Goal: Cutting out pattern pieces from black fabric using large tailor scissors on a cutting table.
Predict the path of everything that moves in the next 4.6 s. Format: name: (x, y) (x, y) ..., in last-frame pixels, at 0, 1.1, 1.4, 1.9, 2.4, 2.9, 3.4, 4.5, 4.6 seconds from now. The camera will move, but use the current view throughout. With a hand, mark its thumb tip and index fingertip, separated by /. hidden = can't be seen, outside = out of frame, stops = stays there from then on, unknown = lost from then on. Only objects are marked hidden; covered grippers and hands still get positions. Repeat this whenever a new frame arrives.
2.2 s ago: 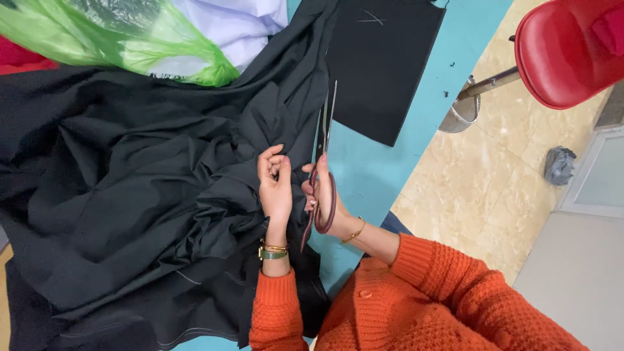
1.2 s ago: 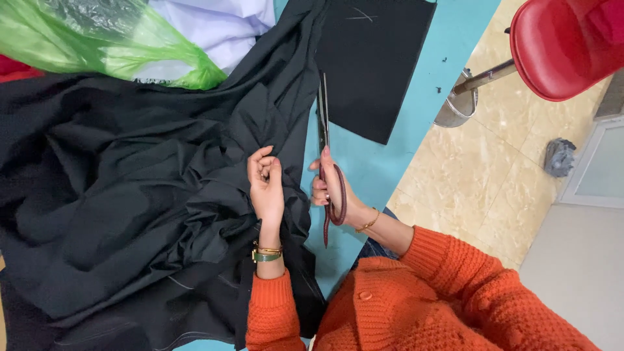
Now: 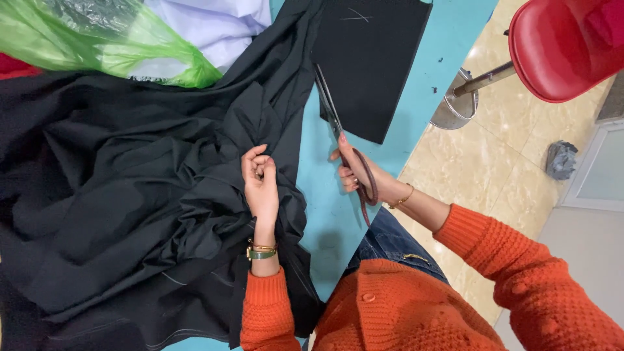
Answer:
large tailor scissors: (342, 139) (350, 127) (351, 124) (355, 122) (410, 130) (518, 76) (485, 55) outside outside
left hand: (268, 162)/(265, 150) (268, 162)/(262, 150) (268, 161)/(262, 150) (265, 162)/(259, 150) (263, 164)/(260, 152) (387, 121)/(369, 113) (446, 98)/(434, 74) (451, 19)/(434, 23) (455, 4)/(435, 11)
right hand: (340, 133)/(331, 158) (348, 120)/(343, 148) (350, 120)/(346, 145) (354, 119)/(352, 145) (422, 130)/(408, 153) (533, 87)/(502, 98) (510, 64)/(476, 69) outside outside

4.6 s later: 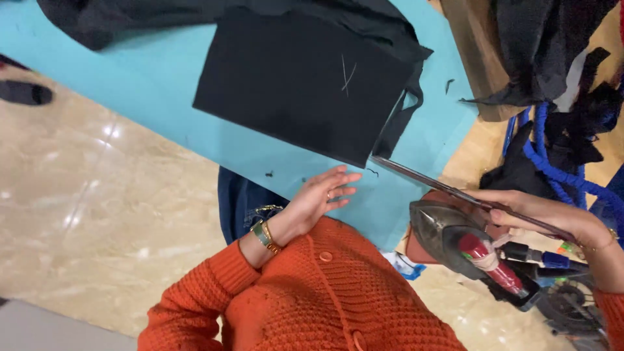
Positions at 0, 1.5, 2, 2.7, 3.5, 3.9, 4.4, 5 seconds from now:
large tailor scissors: (460, 195) (426, 180) (420, 182) (395, 172) (373, 165) (368, 161) (349, 156) (328, 151)
thin black fabric trimming: hidden hidden hidden (356, 169) (349, 167) (344, 164) (328, 158) (315, 154)
left hand: (344, 174)/(349, 167) (361, 167)/(363, 172) (361, 168)/(364, 171) (361, 168)/(363, 172) (361, 170)/(362, 171) (360, 170)/(362, 172) (359, 174)/(360, 176) (360, 174)/(360, 178)
right hand: (482, 219)/(442, 202) (447, 192)/(418, 178) (430, 195)/(401, 178) (406, 181)/(386, 170) (381, 173)/(370, 162) (380, 169)/(366, 160) (357, 162)/(353, 162) (329, 159)/(338, 160)

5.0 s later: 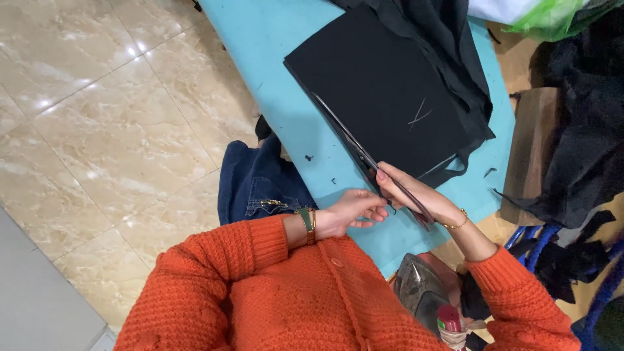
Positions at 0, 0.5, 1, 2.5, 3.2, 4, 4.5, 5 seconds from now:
large tailor scissors: (373, 166) (366, 156) (359, 149) (479, 152) (478, 169) stops
large crumpled black fabric: (444, 49) (444, 49) (444, 49) (444, 49) (444, 49) outside outside outside
thin black fabric trimming: (357, 164) (351, 157) (349, 153) (299, 0) hidden hidden hidden hidden
left hand: (387, 202)/(384, 205) (387, 203)/(383, 205) (387, 204)/(384, 206) outside (357, 118)/(384, 85) (354, 118)/(383, 87) (356, 116)/(384, 85) (359, 115)/(388, 86)
right hand: (375, 173)/(374, 180) (368, 166)/(368, 172) (359, 153)/(367, 171) (472, 162)/(453, 168) (452, 176)/(486, 179) (511, 68)/(515, 73) unknown

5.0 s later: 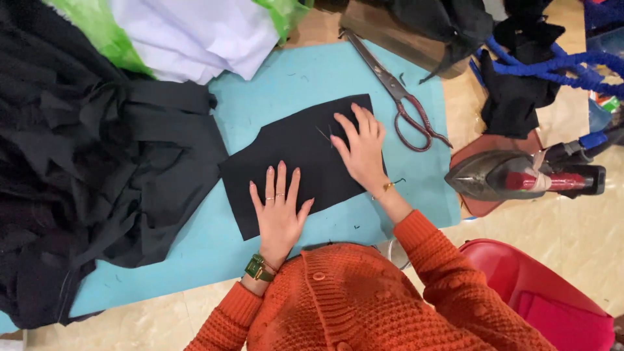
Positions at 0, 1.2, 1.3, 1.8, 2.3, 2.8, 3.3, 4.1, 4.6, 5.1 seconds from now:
black pattern piece with chalk X: (304, 164) (304, 164) (308, 163) (303, 205) (326, 229) (304, 243) (225, 263) hidden hidden hidden
left hand: (314, 197)/(299, 167) (310, 195)/(292, 165) (310, 195)/(292, 165) (282, 207)/(293, 183) (248, 244)/(248, 238) (191, 274)/(193, 266) (204, 281)/(204, 267) (147, 211)/(118, 191) (305, 184)/(290, 156) (300, 183)/(284, 154)
right hand: (331, 138)/(334, 115) (349, 112)/(360, 110) (349, 119)/(360, 118) (352, 229)/(354, 221) (386, 205)/(393, 198) (357, 209)/(362, 194) (262, 238)/(259, 215) (298, 234)/(294, 214) (338, 226)/(339, 205) (338, 186)/(336, 164)

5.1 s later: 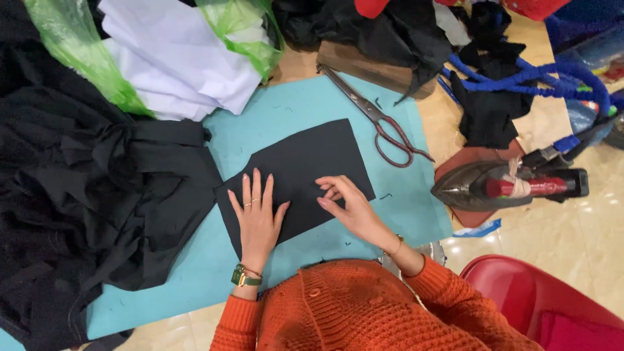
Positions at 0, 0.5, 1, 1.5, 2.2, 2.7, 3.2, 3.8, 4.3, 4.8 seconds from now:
large crumpled black fabric: (102, 185) (102, 185) (102, 185) (47, 165) (32, 142) (35, 101) (8, 84) outside stops
black strip with chalk line: hidden hidden hidden (8, 323) (8, 323) (10, 343) outside outside outside outside
left hand: (288, 202)/(272, 176) (225, 247)/(207, 240) (102, 292)/(81, 291) (55, 278)/(33, 267) (4, 301)/(8, 289) outside outside outside outside (121, 259)/(79, 244)
right hand: (321, 202)/(318, 182) (299, 215)/(289, 198) (173, 278)/(157, 252) (156, 240)/(136, 233) (133, 154)/(116, 147) (63, 37)/(35, 31) (43, 28)/(15, 16) (95, 175)/(77, 146) (190, 207)/(191, 179) (213, 230)/(213, 203)

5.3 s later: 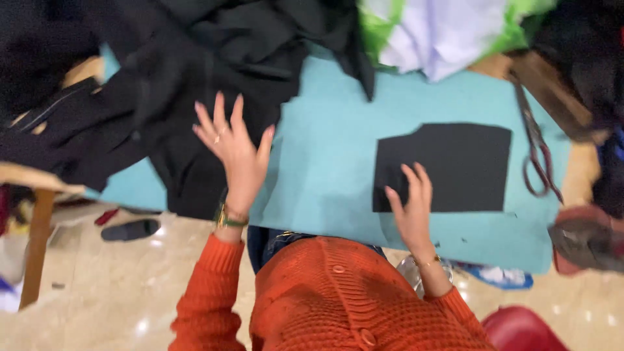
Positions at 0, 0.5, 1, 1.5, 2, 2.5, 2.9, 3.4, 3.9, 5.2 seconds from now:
large crumpled black fabric: (253, 34) (253, 34) (253, 34) (253, 34) (253, 34) (253, 34) (253, 34) (253, 34) (253, 34) outside
black fabric panel with chalk lines: (190, 112) (200, 101) (173, 100) (187, 151) (188, 145) (195, 149) (216, 164) (236, 178) (239, 189) (267, 164)
left hand: (271, 127)/(238, 98) (137, 9)/(114, 3) outside (130, 121)/(135, 135) (157, 126)/(139, 115) (172, 145)/(167, 134) (283, 210)/(286, 187) (218, 210)/(219, 205) (133, 145)/(128, 159) outside
right hand: (389, 189)/(403, 165) (378, 181)/(390, 157) (373, 177)/(387, 153) (335, 177)/(341, 147) (347, 180)/(353, 154) (338, 183)/(340, 155) (282, 206)/(285, 194) (282, 217)/(259, 181) (355, 137)/(356, 131) (310, 145)/(309, 125)

